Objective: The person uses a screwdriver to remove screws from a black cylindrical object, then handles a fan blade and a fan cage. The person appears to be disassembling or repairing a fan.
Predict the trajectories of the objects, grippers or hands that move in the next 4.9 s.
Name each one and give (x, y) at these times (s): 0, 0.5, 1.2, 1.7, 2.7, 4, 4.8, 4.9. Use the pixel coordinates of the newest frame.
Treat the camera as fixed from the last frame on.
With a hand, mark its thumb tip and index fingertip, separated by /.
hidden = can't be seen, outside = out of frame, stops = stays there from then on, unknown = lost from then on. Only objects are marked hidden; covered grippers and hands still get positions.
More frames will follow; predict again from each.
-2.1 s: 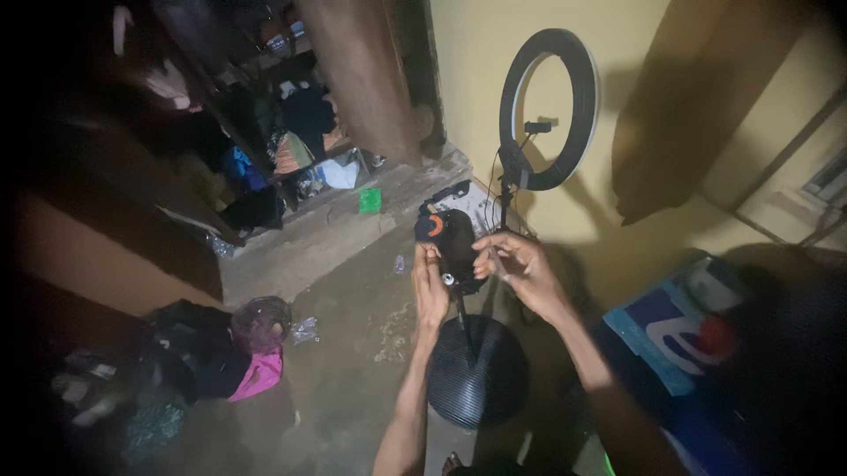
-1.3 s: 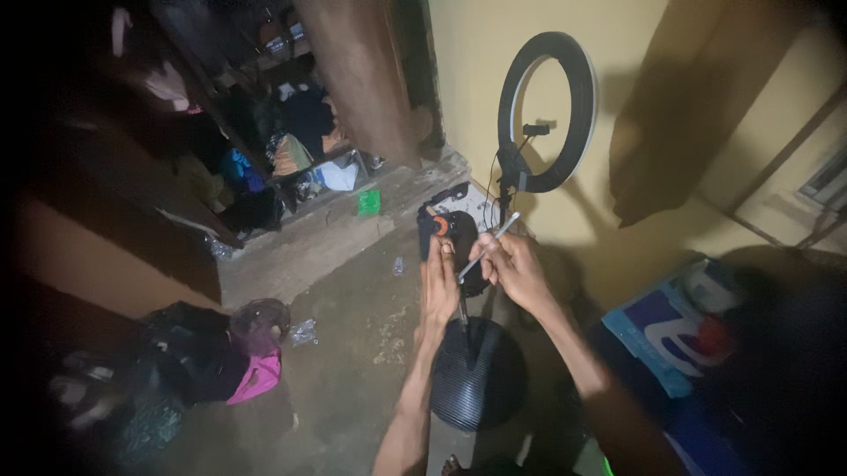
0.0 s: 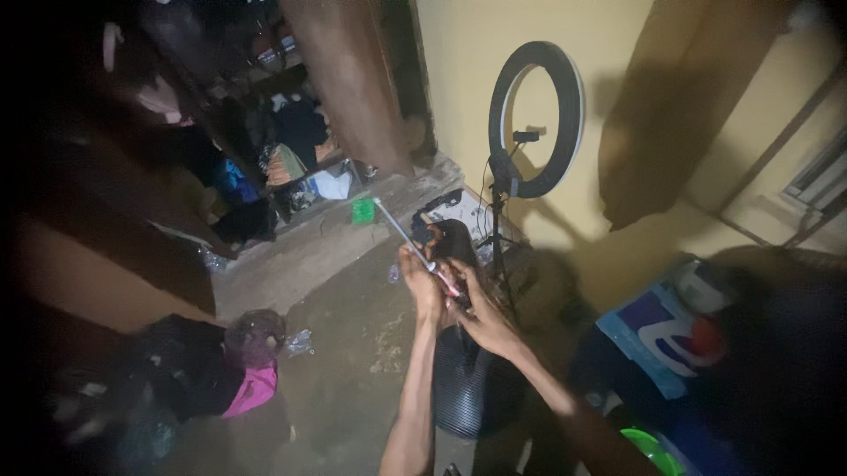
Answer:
screwdriver with stars-and-stripes handle: (429, 264) (440, 278) (445, 288) (443, 286) (467, 354) (474, 351) (471, 340) (472, 338)
left hand: (413, 250)/(425, 252) (374, 217)/(387, 214) (380, 224)/(395, 214) (378, 231)/(391, 221) (438, 277)/(448, 275) (445, 283)/(452, 281) stops
right hand: (450, 303)/(456, 258) (456, 306)/(448, 278) (460, 314)/(451, 286) (458, 317)/(451, 286) (471, 364)/(463, 361) (480, 355)/(465, 353) (484, 342)/(461, 341) (486, 341)/(463, 340)

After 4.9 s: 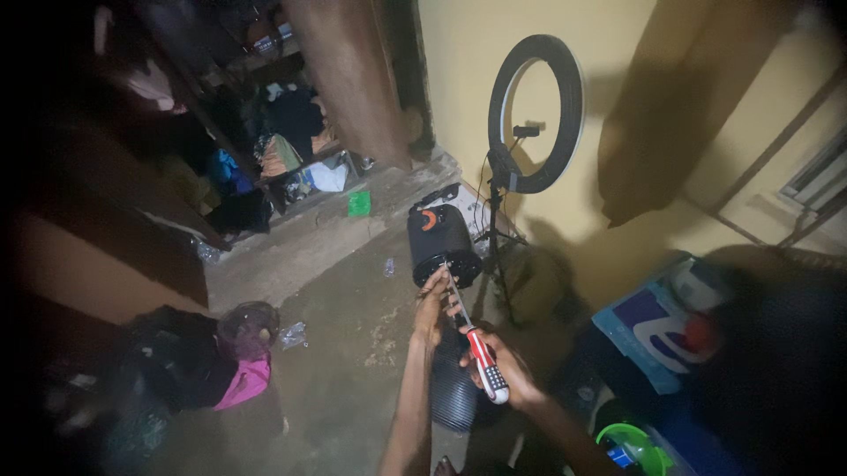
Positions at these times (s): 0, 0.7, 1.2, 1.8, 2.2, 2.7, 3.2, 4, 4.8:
screwdriver with stars-and-stripes handle: (471, 331) (481, 343) (479, 347) (477, 347) (475, 339) (470, 327) (466, 325) (469, 329) (477, 342)
right hand: (485, 333)/(462, 332) (500, 346)/(477, 341) (489, 352)/(475, 349) (480, 354)/(475, 351) (481, 345)/(474, 344) (471, 326)/(467, 342) (475, 332)/(462, 332) (480, 333)/(460, 343) (475, 353)/(476, 351)

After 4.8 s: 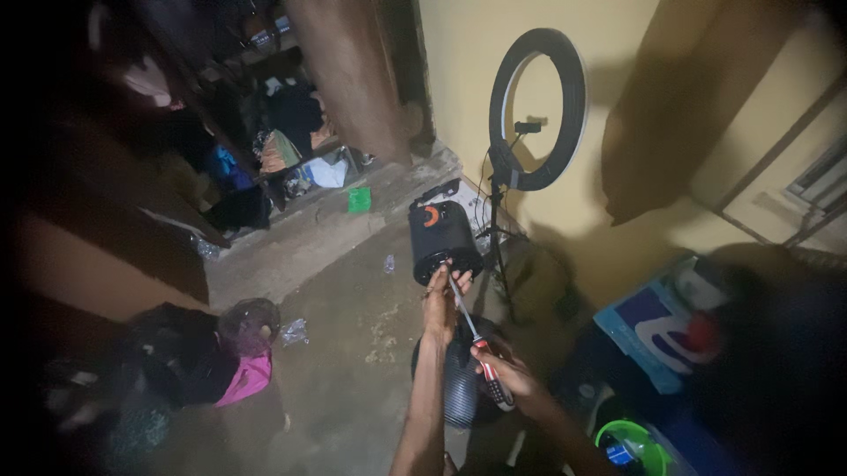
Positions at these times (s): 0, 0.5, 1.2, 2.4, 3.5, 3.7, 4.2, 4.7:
screwdriver with stars-and-stripes handle: (478, 340) (482, 345) (490, 350) (456, 310) (452, 336) (457, 355) (469, 349) (470, 336)
left hand: (442, 269)/(452, 264) (443, 279)/(449, 272) (442, 293)/(445, 285) (401, 254)/(411, 246) (429, 259)/(437, 253) (444, 281)/(450, 279) stops
right hand: (476, 351)/(477, 349) (484, 356)/(488, 349) (491, 364)/(497, 359) (456, 326)/(462, 322) (445, 347)/(446, 352) (450, 364)/(449, 373) (461, 357)/(467, 372) (465, 341)/(466, 359)

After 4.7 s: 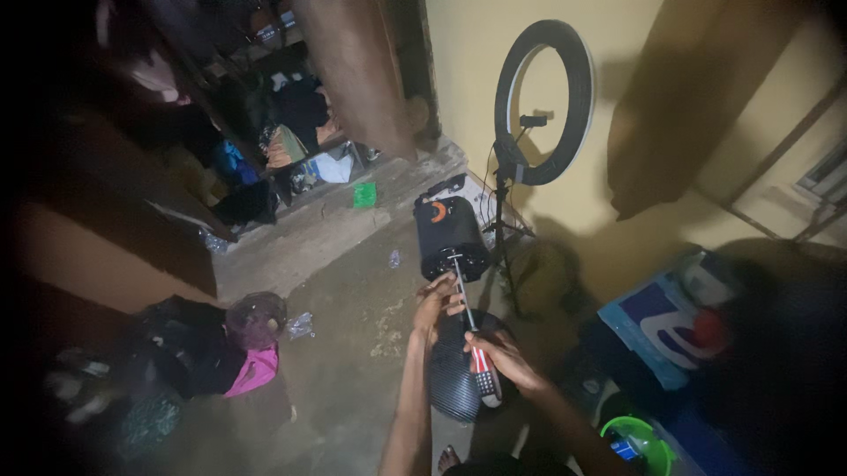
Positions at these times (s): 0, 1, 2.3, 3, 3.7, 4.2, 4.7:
screwdriver with stars-and-stripes handle: (474, 332) (477, 323) (469, 317) (464, 318) (462, 321) (455, 321) (462, 312)
left hand: (451, 280)/(455, 275) (454, 277)/(456, 272) (462, 308)/(475, 311) (464, 321)/(471, 304) (467, 313)/(468, 301) (460, 314)/(466, 308) (460, 315)/(465, 311)
right hand: (468, 337)/(469, 354) (476, 325)/(471, 334) (475, 323)/(462, 328) (479, 328)/(463, 336) (479, 350)/(465, 335) (470, 342)/(455, 343) (479, 334)/(463, 334)

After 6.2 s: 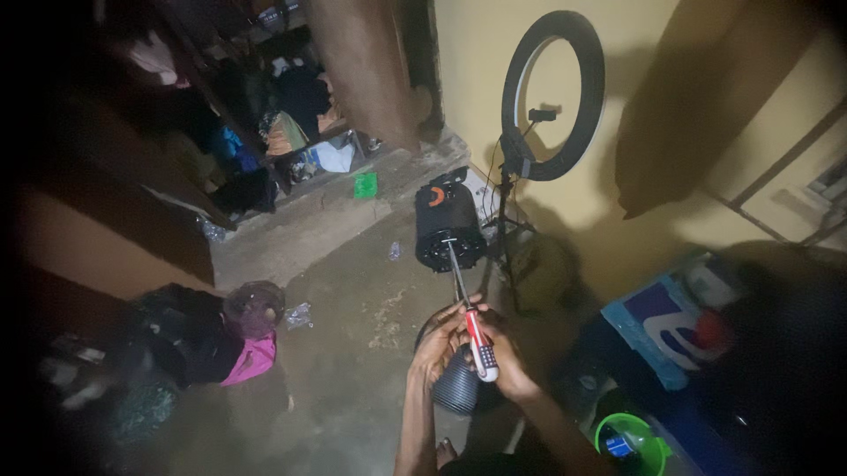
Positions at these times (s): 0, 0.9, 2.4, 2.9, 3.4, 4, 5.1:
left hand: (461, 312)/(476, 301) (456, 298)/(467, 301) (465, 274)/(452, 251) (467, 279)/(456, 254) stops
right hand: (485, 323)/(468, 329) (473, 328)/(464, 325) (481, 323)/(461, 326) (483, 325)/(465, 330) (467, 330)/(469, 336) (470, 323)/(462, 323) (475, 328)/(476, 324)

